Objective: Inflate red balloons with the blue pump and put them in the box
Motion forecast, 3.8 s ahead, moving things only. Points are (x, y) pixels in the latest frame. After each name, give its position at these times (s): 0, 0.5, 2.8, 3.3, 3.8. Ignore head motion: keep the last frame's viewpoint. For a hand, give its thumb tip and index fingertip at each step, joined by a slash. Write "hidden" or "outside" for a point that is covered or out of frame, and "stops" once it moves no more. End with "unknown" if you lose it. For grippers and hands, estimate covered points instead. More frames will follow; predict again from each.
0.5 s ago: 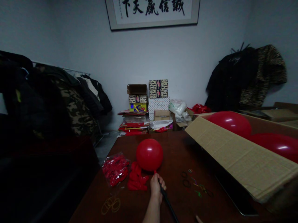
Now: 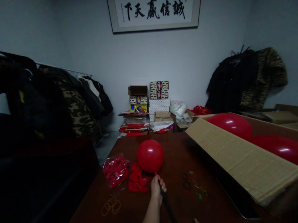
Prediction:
left hand: (159, 173)/(158, 180) (158, 172)/(159, 179) (159, 168)/(159, 173) stops

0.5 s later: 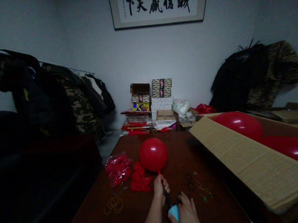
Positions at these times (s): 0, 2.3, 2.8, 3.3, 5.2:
left hand: (161, 172)/(162, 179) (162, 168)/(161, 173) stops

